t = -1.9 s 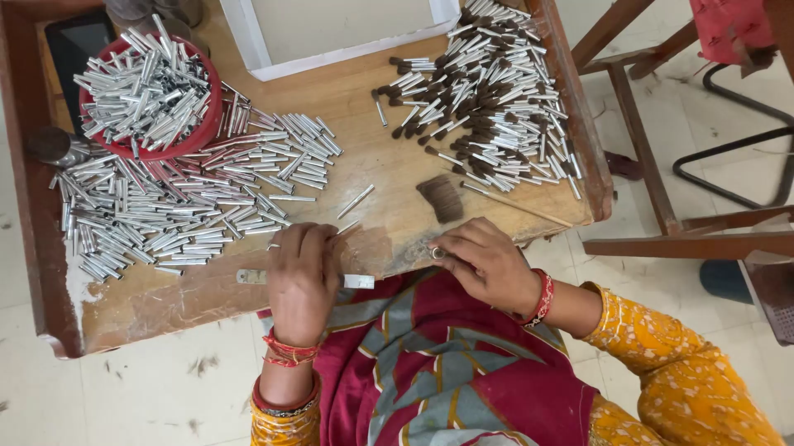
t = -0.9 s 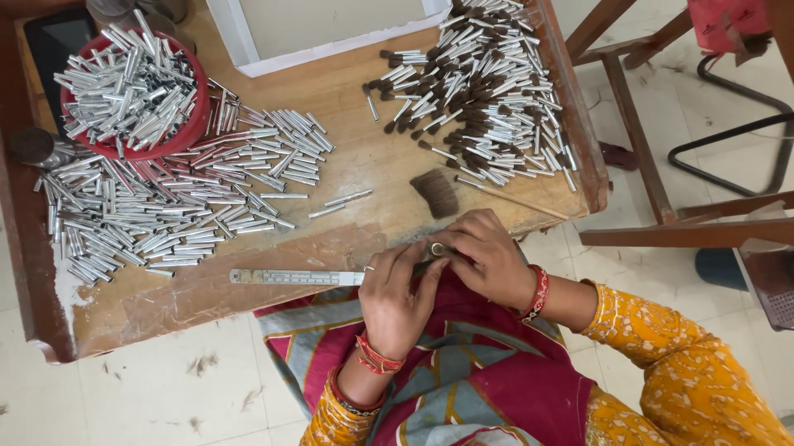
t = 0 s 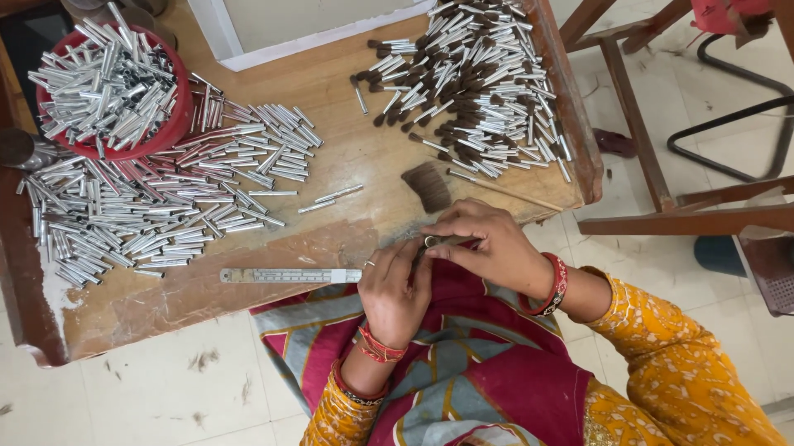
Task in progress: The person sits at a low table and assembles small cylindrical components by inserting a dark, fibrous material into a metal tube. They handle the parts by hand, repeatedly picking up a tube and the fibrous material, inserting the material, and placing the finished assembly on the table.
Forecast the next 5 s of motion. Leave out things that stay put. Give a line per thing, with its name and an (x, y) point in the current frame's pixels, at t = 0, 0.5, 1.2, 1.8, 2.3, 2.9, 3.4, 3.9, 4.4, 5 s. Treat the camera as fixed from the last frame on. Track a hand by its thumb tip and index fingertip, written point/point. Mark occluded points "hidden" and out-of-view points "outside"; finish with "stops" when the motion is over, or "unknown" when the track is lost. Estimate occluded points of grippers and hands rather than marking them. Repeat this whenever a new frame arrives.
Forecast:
silver metal tube: hidden hidden hidden hidden hidden hidden hidden (414, 284) (434, 293) (424, 286)
small tuft of brown bristles: (434, 240) (433, 238) (444, 278) (455, 285) (437, 292) (459, 274) (459, 271) (438, 279) (442, 294) (432, 286)
left hand: (423, 255)/(417, 237) (429, 256)/(414, 240) (435, 286)/(445, 284) (437, 291)/(437, 289) (436, 295)/(437, 296) (282, 200)/(277, 196) (284, 184)/(274, 175) (403, 279)/(397, 270) (421, 285)/(418, 279) (414, 280)/(410, 276)
right hand: (435, 256)/(424, 233) (438, 237)/(434, 230) (458, 283)/(451, 273) (471, 300)/(455, 270) (454, 302)/(442, 289) (480, 278)/(462, 268) (485, 275)/(463, 265) (458, 289)/(451, 279) (453, 295)/(448, 285) (447, 292)/(438, 281)

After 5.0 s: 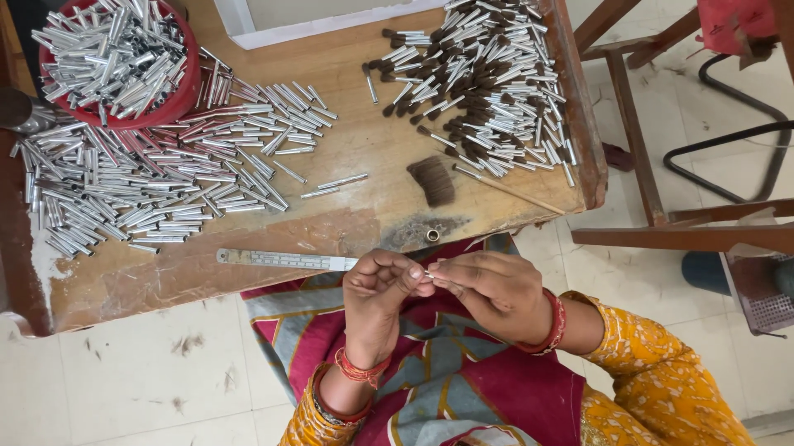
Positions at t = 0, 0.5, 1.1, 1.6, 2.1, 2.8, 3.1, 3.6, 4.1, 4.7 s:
silver metal tube: (424, 275) (427, 277) (432, 280) (433, 275) (435, 276) (384, 243) (390, 241) (399, 240) (429, 253) (439, 269)
small tuft of brown bristles: (433, 275) (435, 279) (441, 282) (451, 277) (441, 279) hidden hidden hidden hidden hidden
thin wooden stick: (509, 190) (509, 190) (509, 190) (509, 190) (509, 190) (501, 233) (465, 258) (473, 255) (511, 192) (511, 192)
left hand: (414, 269)/(410, 265) (417, 274)/(411, 268) (426, 283)/(419, 272) (419, 278)/(414, 270) (422, 278)/(417, 272) (385, 247)/(383, 238) (389, 246)/(386, 240) (402, 249)/(394, 237) (434, 264)/(425, 253) (445, 279)/(439, 269)
right hand: (448, 283)/(440, 271) (449, 288)/(436, 271) (452, 290)/(439, 270) (448, 296)/(451, 257) (444, 289)/(441, 265) (504, 239)/(491, 222) (491, 266)/(460, 252) (499, 261)/(470, 246) (461, 241)/(459, 225) (447, 265)/(451, 258)

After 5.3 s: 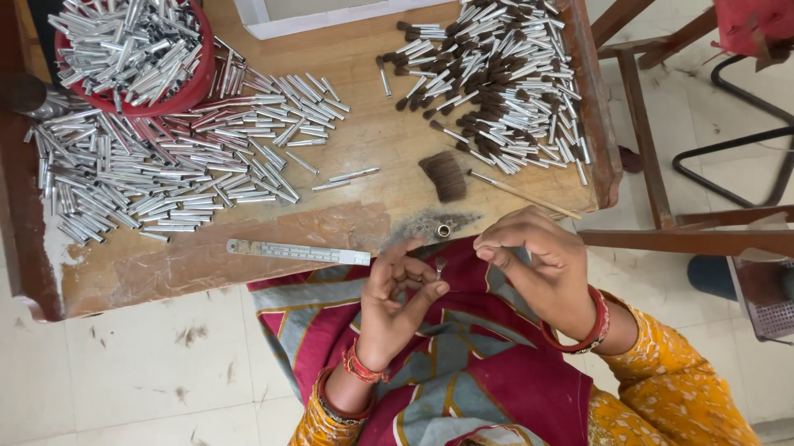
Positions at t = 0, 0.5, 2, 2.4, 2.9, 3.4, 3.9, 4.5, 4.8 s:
silver metal tube: (438, 275) (431, 282) (426, 304) (421, 307) (394, 285) (387, 264) (389, 260) (530, 149) hidden
flat bundle of brown bristles: (443, 176) (443, 176) (443, 176) (443, 176) (443, 176) (443, 176) (443, 176) (443, 176) (461, 171)
left hand: (442, 286)/(419, 241) (436, 303)/(427, 302) (434, 310)/(430, 301) (431, 312)/(428, 302) (397, 296)/(390, 288) (345, 255)/(337, 239) (350, 255)/(341, 241) (395, 212)/(390, 201) (459, 173)/(452, 148)
right hand: (482, 254)/(486, 247) (438, 286)/(444, 284) (432, 294)/(435, 293) (427, 298)/(428, 297) (403, 308)/(395, 285) (398, 275)/(388, 262) (399, 274)/(385, 261) (515, 145)/(513, 130) (502, 226)/(479, 211)

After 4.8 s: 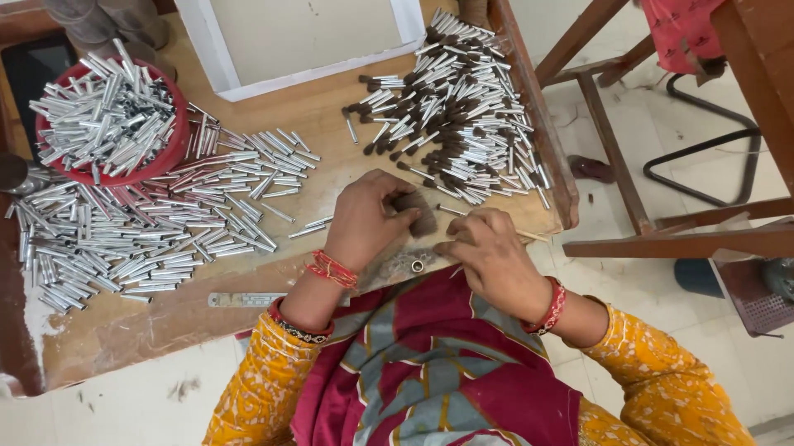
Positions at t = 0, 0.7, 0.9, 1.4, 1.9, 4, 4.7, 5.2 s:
flat bundle of brown bristles: (417, 213) (427, 221) (428, 221) (429, 225) (417, 212) (409, 205) stops
small tuft of brown bristles: hidden hidden hidden (441, 249) (435, 255) (461, 268) (429, 255) (427, 262)
left hand: (416, 214)/(407, 191) (433, 240)/(424, 188) (431, 240)/(422, 187) (427, 240)/(422, 189) (419, 231)/(403, 192) (351, 316)/(351, 309) (408, 270)/(409, 250) (412, 274)/(414, 258)
right hand: (464, 261)/(440, 249) (452, 262)/(446, 250) (452, 260)/(446, 249) (454, 260)/(445, 247) (448, 264)/(448, 256) (463, 300)/(458, 299) (442, 258)/(437, 250) (438, 273)/(429, 257)

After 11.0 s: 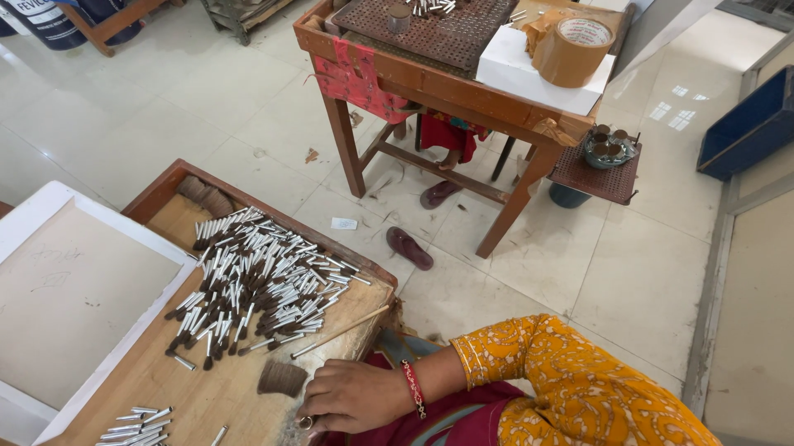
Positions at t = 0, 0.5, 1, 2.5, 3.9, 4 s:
small brass cup mould: (305, 422) (304, 422) (324, 406) (321, 402) (327, 411) (326, 412)
right hand: (318, 436)/(303, 421) (317, 434)/(301, 421) (331, 434)/(319, 406) (349, 384)/(329, 374) (353, 403)/(326, 400) (348, 406)/(327, 400)

